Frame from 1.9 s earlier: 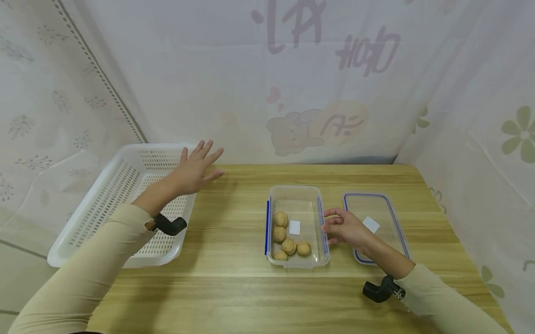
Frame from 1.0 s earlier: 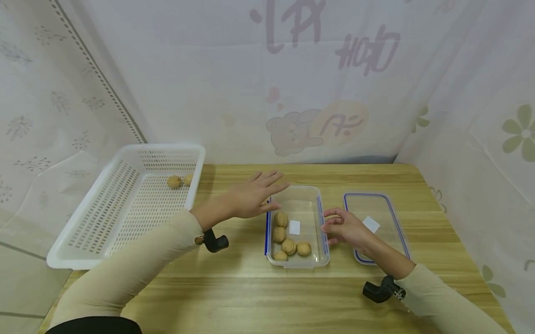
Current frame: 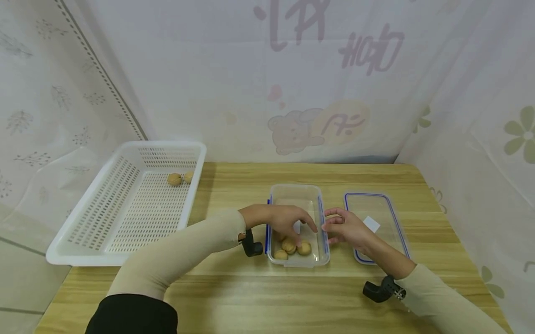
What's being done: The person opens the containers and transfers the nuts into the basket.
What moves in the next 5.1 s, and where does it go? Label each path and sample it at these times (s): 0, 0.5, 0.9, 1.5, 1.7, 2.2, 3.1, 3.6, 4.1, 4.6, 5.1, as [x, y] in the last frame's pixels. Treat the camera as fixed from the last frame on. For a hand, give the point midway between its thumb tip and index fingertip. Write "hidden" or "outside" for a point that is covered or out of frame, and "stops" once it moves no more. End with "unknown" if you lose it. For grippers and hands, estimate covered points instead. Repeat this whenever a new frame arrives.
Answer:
small tan walnut: [304, 249] [305, 248] [306, 248] [308, 240] [308, 234] [304, 216] [265, 172] [234, 159] [194, 152] [163, 157] [158, 170]
left hand: [303, 240] [304, 252] [304, 253] [306, 244] [306, 238] [303, 219] [265, 171] [230, 157] [189, 149] [157, 155] [150, 167]

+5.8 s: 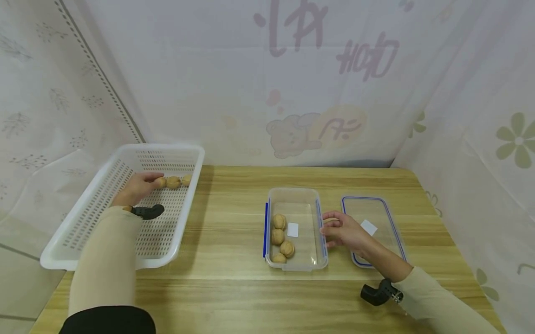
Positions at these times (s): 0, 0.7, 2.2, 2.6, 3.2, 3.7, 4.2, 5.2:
left hand: [152, 178] [148, 172] [175, 148] [194, 152] [219, 162] [246, 174] [267, 186] [282, 214]

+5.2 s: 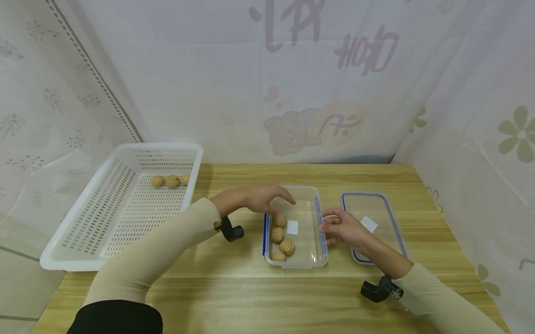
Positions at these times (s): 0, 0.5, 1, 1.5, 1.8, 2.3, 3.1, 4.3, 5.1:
tan walnut: [279, 220] [279, 220] [281, 219] [283, 218] [287, 214] [290, 204] [284, 186] [206, 154] [157, 162]
left hand: [282, 211] [281, 219] [277, 218] [278, 219] [283, 211] [286, 205] [279, 187] [198, 154] [149, 161]

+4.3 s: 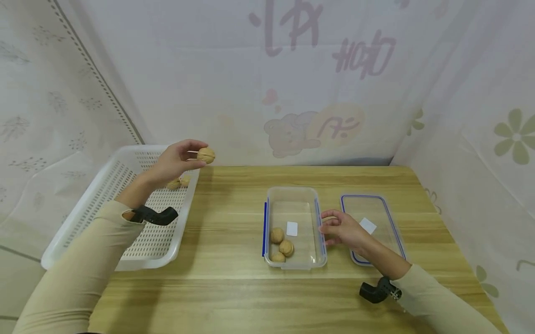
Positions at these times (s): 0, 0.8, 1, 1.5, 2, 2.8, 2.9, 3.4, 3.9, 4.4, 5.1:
tan walnut: [206, 156] [157, 164] [152, 168] [144, 176] [146, 182] stops
left hand: [198, 155] [150, 162] [144, 166] [136, 176] [139, 182] [136, 181] [137, 181] [123, 163] [137, 141] [180, 140] unknown

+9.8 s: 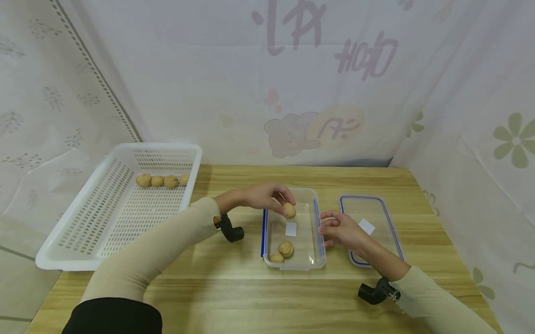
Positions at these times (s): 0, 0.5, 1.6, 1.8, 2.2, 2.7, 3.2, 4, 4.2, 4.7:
tan walnut: [288, 211] [277, 200] [213, 173] [203, 171] [180, 173] [171, 183] [176, 191] [182, 192] stops
left hand: [284, 211] [271, 201] [204, 173] [193, 172] [171, 174] [163, 182] [169, 191] [177, 191] [177, 191] [167, 182]

